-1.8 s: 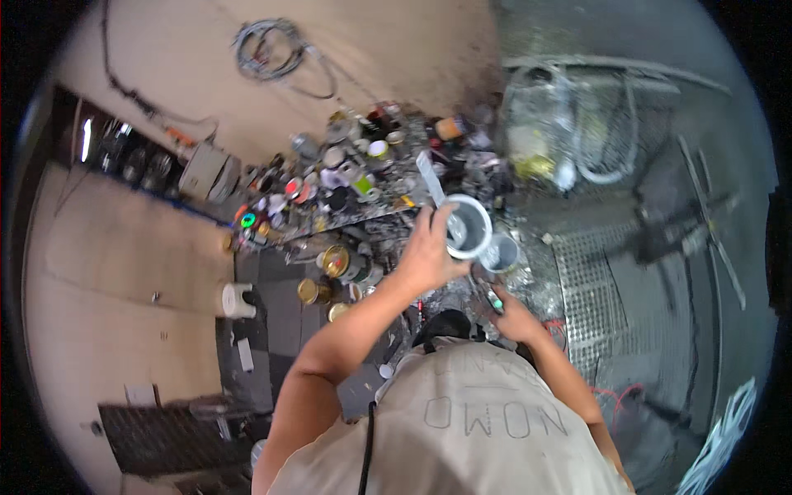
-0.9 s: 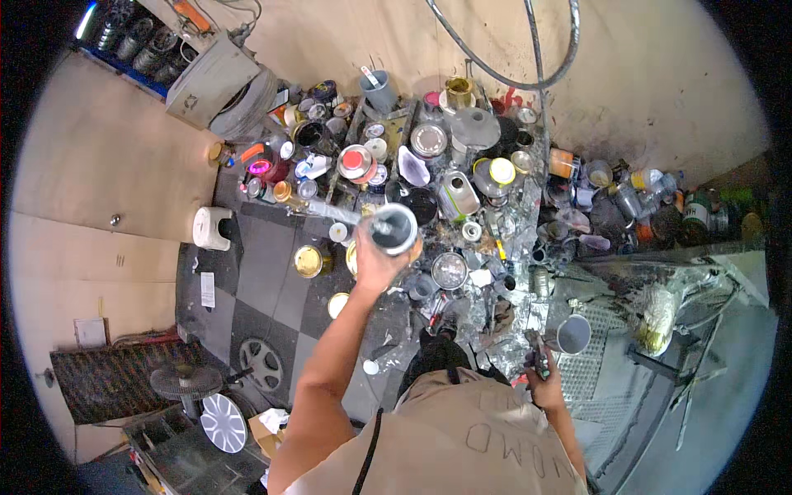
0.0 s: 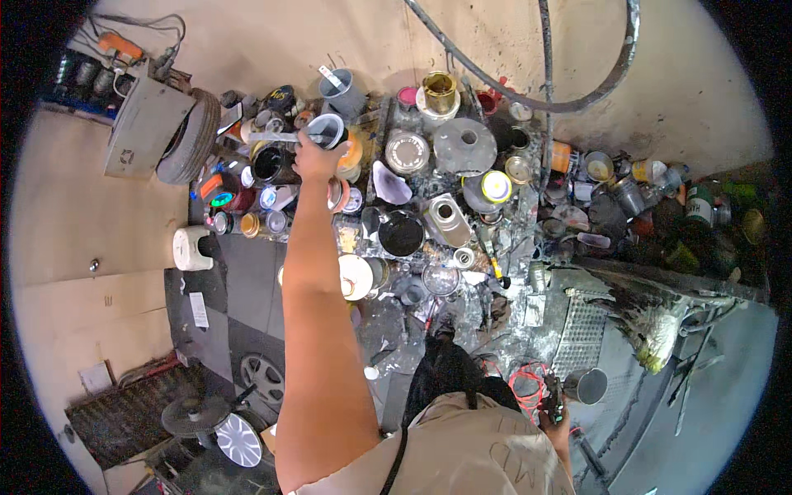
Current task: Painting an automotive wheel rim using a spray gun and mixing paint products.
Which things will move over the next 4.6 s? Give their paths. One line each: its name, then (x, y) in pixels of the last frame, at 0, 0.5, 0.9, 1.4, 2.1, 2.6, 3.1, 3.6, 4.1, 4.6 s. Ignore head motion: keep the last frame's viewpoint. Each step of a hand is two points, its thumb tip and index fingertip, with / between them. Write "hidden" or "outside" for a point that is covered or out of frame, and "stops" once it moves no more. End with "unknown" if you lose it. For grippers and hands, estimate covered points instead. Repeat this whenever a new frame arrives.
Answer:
spray gun with metal cup: (564, 394) (562, 371) (562, 374) (555, 377) (556, 375) (556, 376) (547, 376) (528, 355) (535, 345) (538, 350)
red can cap: (320, 190) (320, 190) (323, 195) (325, 192) (292, 203) (342, 234) stops
small silver can with orange label: (339, 196) (339, 196) (339, 196) (339, 196) (339, 196) (339, 196) (327, 193) (498, 287) (615, 359) (634, 370)
orange air hose: (528, 389) (527, 386) (527, 385) (523, 386) (521, 383) (520, 382) (521, 395) (562, 409) (571, 421) (570, 423)
left hand: (346, 145)/(304, 133) (329, 196)/(317, 182) (326, 189)/(309, 183) (332, 191)/(312, 192) (305, 195)/(291, 203) (351, 233)/(327, 232) (345, 188)/(314, 183) (474, 291)/(473, 238) (551, 351)/(607, 341) (578, 346)/(618, 348)
right hand: (543, 412)/(553, 397) (540, 393)/(556, 369) (538, 396)/(547, 380) (534, 398)/(550, 376) (534, 395)/(546, 376) (537, 398)/(549, 378) (525, 400)/(539, 378) (514, 384)/(528, 355) (516, 377)/(530, 349) (517, 379)/(535, 351)

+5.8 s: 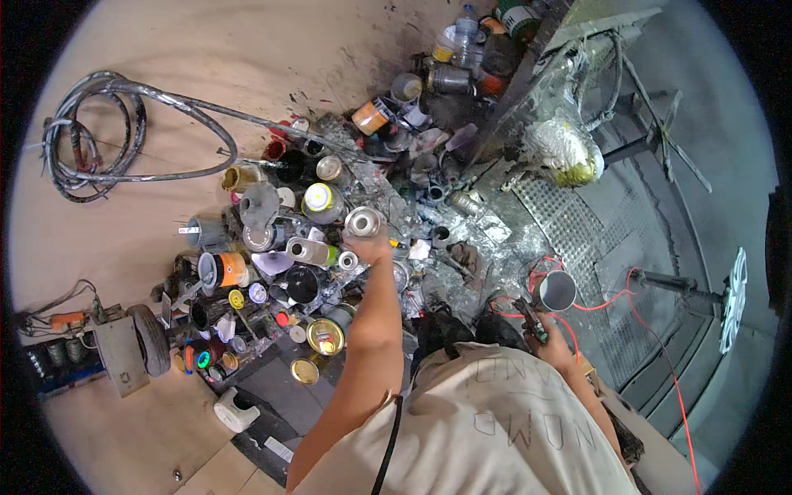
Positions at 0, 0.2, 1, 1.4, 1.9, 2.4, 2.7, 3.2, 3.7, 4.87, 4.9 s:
spray gun with metal cup: (541, 309) (548, 316) (593, 319) (610, 332) (648, 355) (653, 353) (646, 330) (650, 204) (587, 82) (618, 114) (618, 114)
orange air hose: (546, 270) (548, 274) (563, 285) (600, 317) (648, 316) (628, 299) (620, 295) (608, 299) (581, 266) (621, 271) (621, 271)
left hand: (382, 223)/(344, 229) (385, 222)/(338, 232) (493, 281)/(481, 277) (580, 312)/(572, 318) (631, 330)/(619, 332) (616, 329)/(610, 314) (571, 342)/(566, 334) (476, 336)/(468, 333) (463, 340)/(452, 336) (618, 294)/(617, 282) (619, 305)/(619, 295)
right hand: (525, 338)/(533, 310) (531, 344)/(541, 317) (576, 345)/(581, 323) (583, 344)/(583, 333) (626, 354)/(632, 345) (628, 351)/(631, 343) (620, 339)/(621, 327) (626, 210)/(619, 204) (560, 49)/(548, 71) (611, 383)/(607, 380) (610, 380)/(605, 378)

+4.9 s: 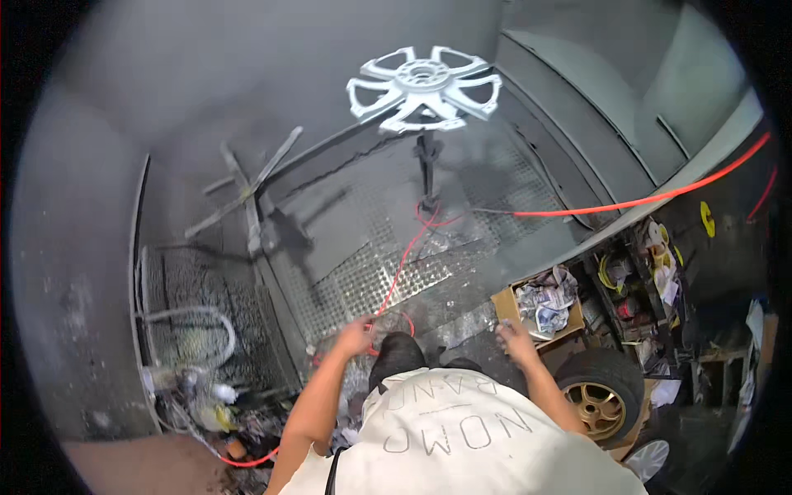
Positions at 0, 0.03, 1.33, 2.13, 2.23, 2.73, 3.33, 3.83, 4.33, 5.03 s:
white spoked wheel rim center: (423, 80) (423, 80) (426, 88) (422, 83) (422, 82) (422, 64) (416, 49) (421, 84) stops
left hand: (377, 328)/(372, 317) (388, 330)/(385, 318) (337, 98)/(351, 112) (332, 92)/(353, 105) (332, 92)/(352, 106) (322, 60)/(346, 78) (300, 66)/(325, 55) (323, 117)/(332, 118) (403, 116)/(396, 93) (307, 155)/(303, 150)
right hand: (498, 328)/(499, 325) (494, 329)/(496, 325) (519, 68)/(506, 93) (500, 57)/(492, 84) (500, 56)/(489, 83) (513, 47)/(491, 71) (544, 33)/(515, 26) (538, 68)/(510, 65) (559, 149)/(540, 152) (480, 296)/(489, 303)

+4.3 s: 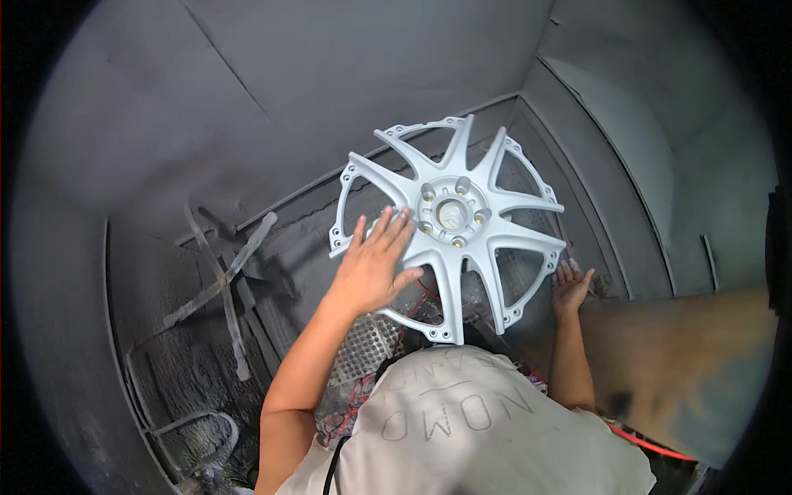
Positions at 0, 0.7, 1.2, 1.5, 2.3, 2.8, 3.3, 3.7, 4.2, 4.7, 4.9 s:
gray-brown rag: hidden hidden hidden (650, 350) (650, 350) (650, 350) (643, 343) (633, 382) (522, 461) (473, 487) outside
left hand: (419, 272)/(411, 221) (288, 238)/(282, 227) (389, 335)/(389, 330) (384, 357)/(382, 354) (390, 444)/(384, 435) (392, 466)/(386, 457) (430, 468)/(426, 457) (436, 472)/(434, 458) (509, 466)/(510, 453) outside/(429, 490) outside
right hand: (594, 268)/(569, 258) (476, 396)/(483, 396) (516, 375)/(518, 375) (524, 390)/(526, 386) (642, 367)/(643, 366) (638, 341)/(637, 343) (633, 347)/(639, 344) (602, 396)/(602, 395) (521, 468)/(519, 453) (500, 486)/(480, 469) (478, 485)/(465, 474)

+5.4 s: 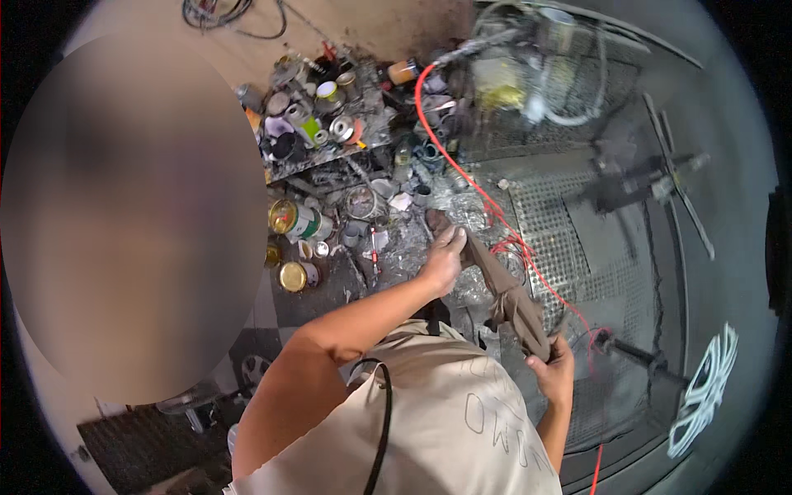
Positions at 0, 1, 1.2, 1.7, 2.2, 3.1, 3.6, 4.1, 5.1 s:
gray-brown rag: (512, 301) (449, 255) (425, 239) (436, 248) (431, 244) (422, 268) (447, 246) (421, 246) (469, 297)
large green and white can with gold top: (298, 220) (298, 220) (298, 220) (298, 220) (306, 230) (352, 187) (425, 100) (376, 149) (298, 220)
left hand: (462, 229)/(472, 231) (377, 292)/(376, 291) (359, 270)/(357, 270) (306, 228)/(305, 235) (309, 234)/(306, 239) (358, 212)/(360, 199) (398, 168)/(395, 166) (383, 192)/(385, 185) (309, 245)/(303, 236)
right hand: (523, 356)/(537, 353) (462, 246)/(451, 210) (439, 234)/(429, 222) (439, 249)/(444, 257) (431, 241)/(443, 258) (415, 263)/(406, 259) (436, 216)/(413, 200) (422, 225)/(401, 228) (487, 276)/(475, 286)

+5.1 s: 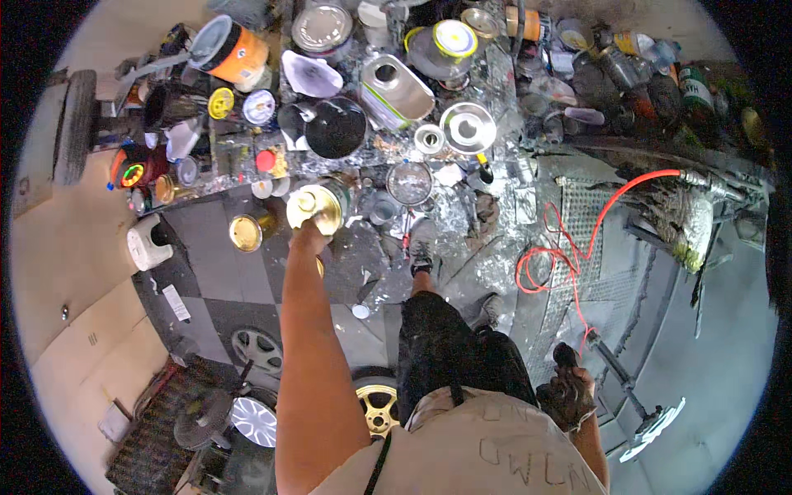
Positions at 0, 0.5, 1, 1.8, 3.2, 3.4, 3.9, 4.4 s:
gray-brown rag: (564, 392) (554, 398) (568, 442) (613, 460) (641, 437) (635, 442) (637, 441) (631, 439)
left hand: (332, 235)/(318, 217) (452, 280)/(439, 266) (552, 345)/(554, 327) (611, 361)/(612, 351) (663, 419)/(666, 422) stops
right hand: (578, 368)/(562, 368) (570, 377)/(552, 372) (587, 436)/(587, 425) (622, 457)/(619, 454) (632, 445)/(639, 439) (630, 448)/(639, 440) (630, 447)/(640, 440) (624, 445)/(627, 442)

